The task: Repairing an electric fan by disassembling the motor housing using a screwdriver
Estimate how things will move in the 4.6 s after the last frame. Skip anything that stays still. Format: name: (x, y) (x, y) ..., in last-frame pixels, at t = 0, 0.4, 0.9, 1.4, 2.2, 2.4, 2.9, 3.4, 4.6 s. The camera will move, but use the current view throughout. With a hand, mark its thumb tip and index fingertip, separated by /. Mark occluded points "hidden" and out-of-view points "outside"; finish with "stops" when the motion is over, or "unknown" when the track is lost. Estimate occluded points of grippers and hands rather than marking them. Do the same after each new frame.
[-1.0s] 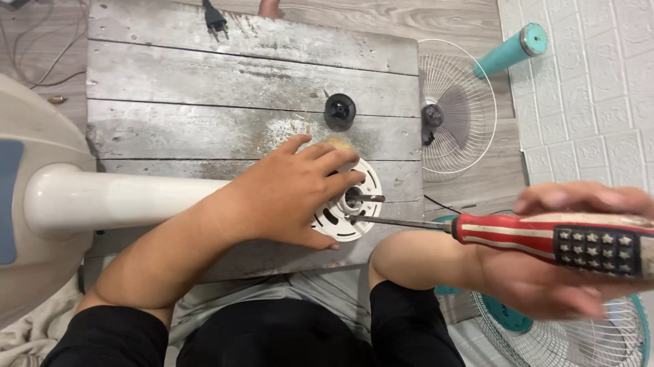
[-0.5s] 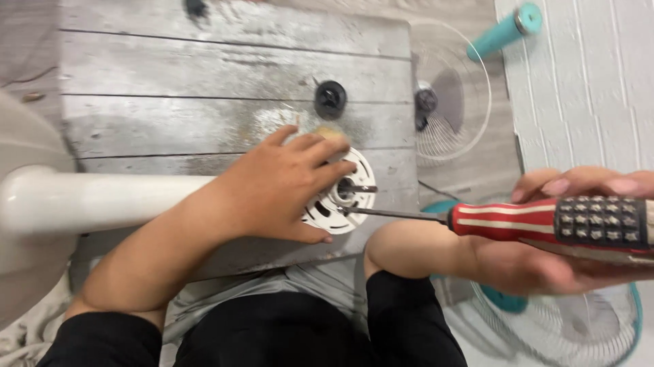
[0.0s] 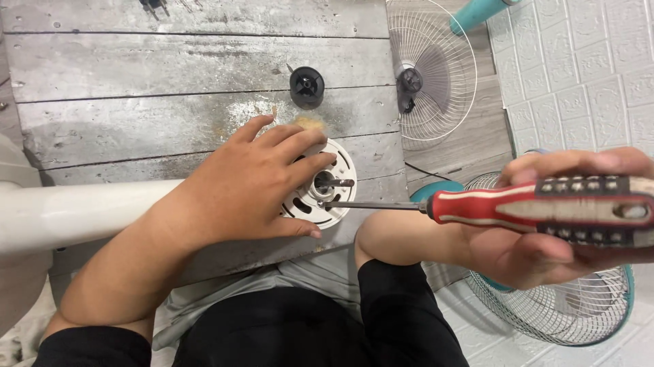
screwdriver with stars-and-stripes handle: (495, 207) (494, 205) (484, 194) (477, 201) (487, 179) (496, 170) (503, 168) (501, 177) (521, 116)
left hand: (320, 237)/(329, 151) (319, 212)/(328, 152) (315, 209)/(326, 159) (320, 219)/(326, 166) (323, 216)/(328, 171) (327, 223)/(332, 172) (329, 214)/(343, 168) (333, 222)/(340, 169) (330, 198)/(333, 173)
right hand: (556, 249)/outside (569, 257)/(625, 176) (572, 241)/(634, 192) (549, 242)/(594, 162) (573, 215)/(550, 165) (568, 198)/(536, 160) (572, 192)/(557, 157) (558, 168)/(535, 156) (555, 147)/(567, 119)

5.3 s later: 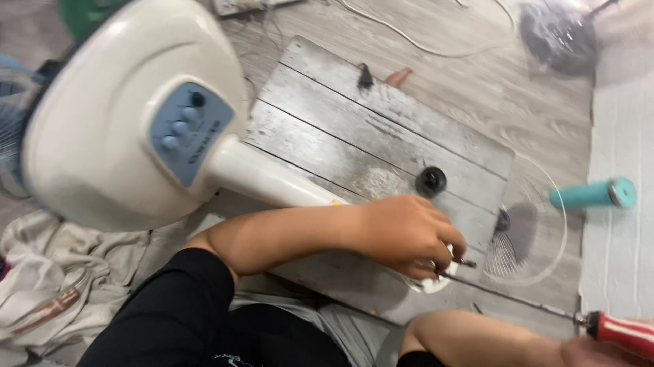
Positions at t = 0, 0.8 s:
screwdriver with stars-and-stripes handle: (613, 330) (511, 304)
left hand: (434, 268)/(435, 264) (456, 263)/(459, 257)
right hand: (626, 346)/(640, 336) (452, 279)/(494, 275)

